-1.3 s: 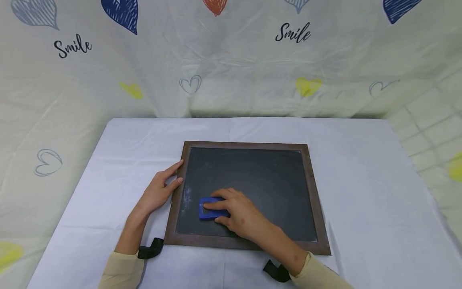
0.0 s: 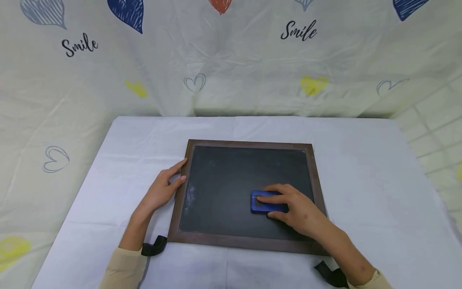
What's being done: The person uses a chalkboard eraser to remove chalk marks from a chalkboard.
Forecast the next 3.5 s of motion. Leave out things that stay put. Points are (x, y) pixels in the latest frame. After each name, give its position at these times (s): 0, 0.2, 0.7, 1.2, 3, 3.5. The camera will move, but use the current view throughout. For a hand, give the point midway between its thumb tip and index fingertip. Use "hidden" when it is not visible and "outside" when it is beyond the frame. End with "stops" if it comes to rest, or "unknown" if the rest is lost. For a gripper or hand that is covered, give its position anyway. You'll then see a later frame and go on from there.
blue chalkboard eraser with purple felt: (269, 202) (273, 202) (279, 191) (291, 182) (351, 177) (341, 176)
right hand: (270, 209) (273, 208) (281, 192) (294, 177) (368, 166) (362, 168)

